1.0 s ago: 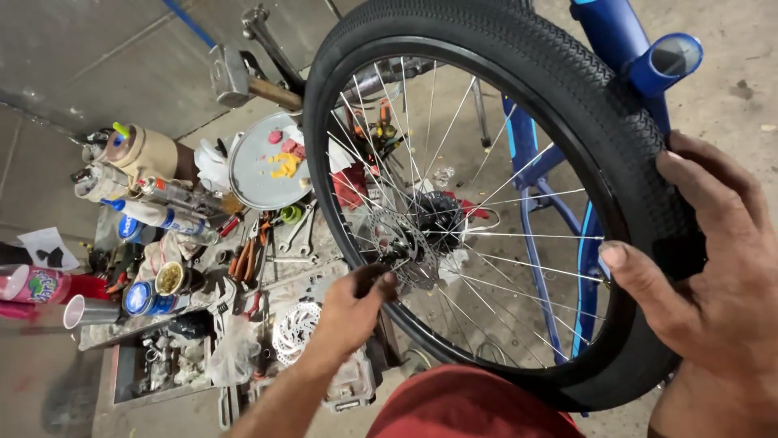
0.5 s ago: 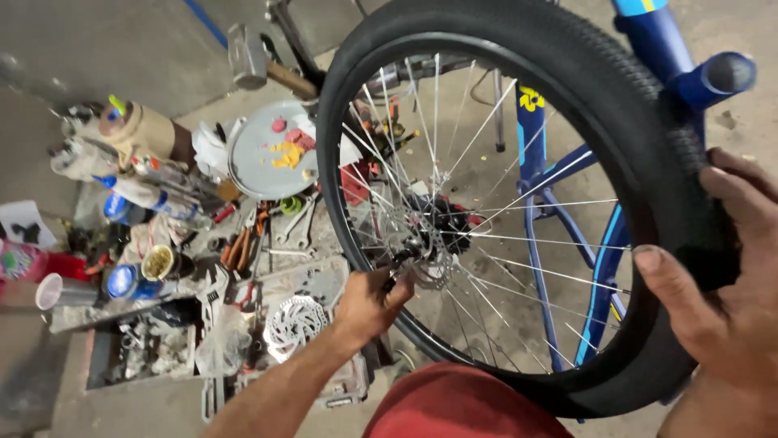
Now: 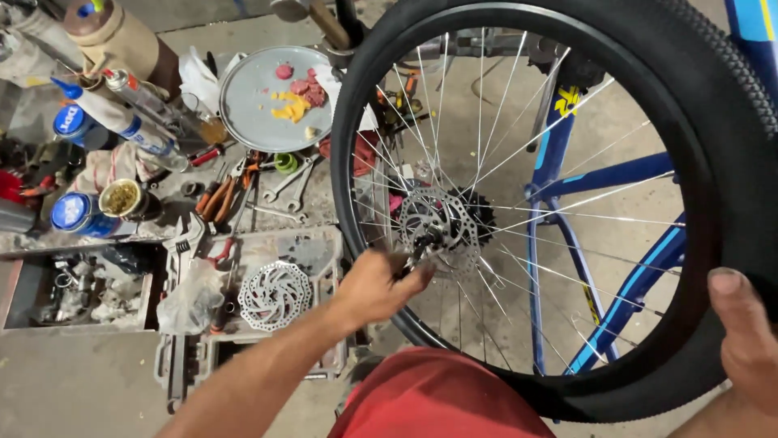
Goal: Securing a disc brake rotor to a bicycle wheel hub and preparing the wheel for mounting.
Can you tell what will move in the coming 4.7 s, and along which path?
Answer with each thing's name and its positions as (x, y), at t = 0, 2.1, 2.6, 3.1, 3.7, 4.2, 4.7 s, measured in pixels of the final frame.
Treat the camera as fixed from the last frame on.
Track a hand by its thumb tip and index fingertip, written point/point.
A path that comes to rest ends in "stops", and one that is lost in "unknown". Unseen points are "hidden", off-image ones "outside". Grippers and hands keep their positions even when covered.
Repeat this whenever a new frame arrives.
bicycle wheel with black tire and disc rotor: (529, 207) (674, 182) (647, 171) (621, 154) (572, 184) (575, 195) (556, 203)
small black folding multi-tool: (411, 260) hidden hidden (417, 242) (400, 247) (407, 247) (415, 246)
right hand: (688, 285)/(719, 284) (739, 273)/outside (737, 268)/outside (736, 264)/outside (728, 275)/outside (735, 269)/outside (716, 272)/outside

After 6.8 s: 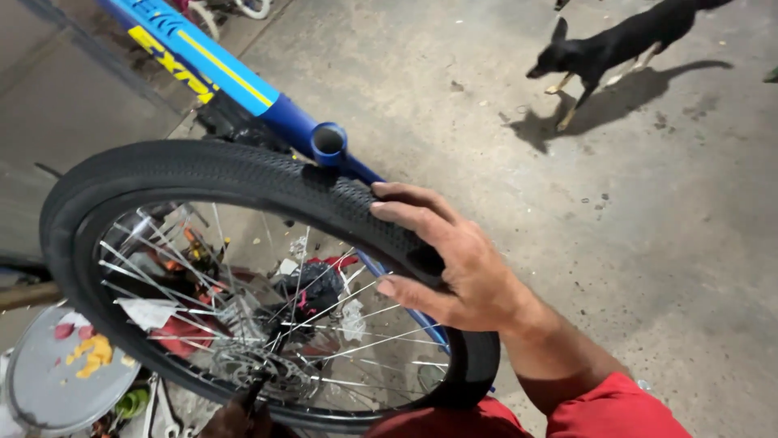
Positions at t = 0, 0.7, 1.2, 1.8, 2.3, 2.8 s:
small black folding multi-tool: (252, 397) (234, 418) (229, 422) (234, 418) (238, 426) outside
left hand: (266, 410)/(257, 394) (239, 427)/(244, 405) (255, 420)/(222, 393) (255, 412)/(216, 420) (221, 417)/(244, 434) outside/(225, 427)
right hand: (382, 283)/(375, 210) (395, 272)/(381, 199) (383, 275)/(374, 202) stops

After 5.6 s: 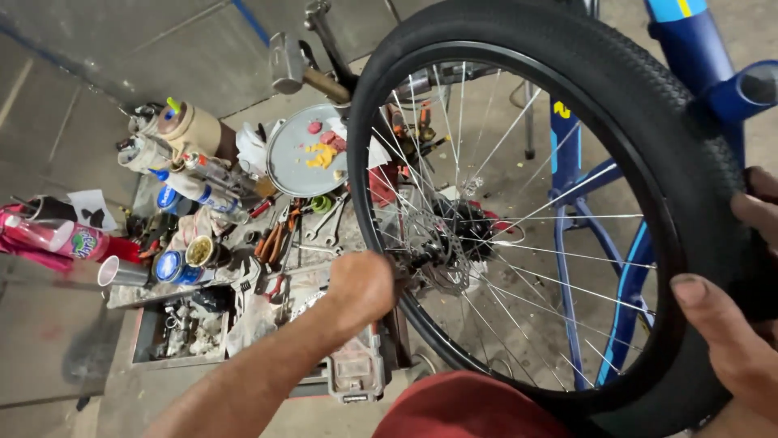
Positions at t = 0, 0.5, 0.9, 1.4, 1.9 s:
small black folding multi-tool: (399, 271) (387, 273) (382, 270) (390, 279) (387, 268)
left hand: (377, 282)/(381, 300) (383, 279)/(396, 271) (395, 272)/(397, 287) (408, 281)/(400, 288) (404, 278)/(395, 288)

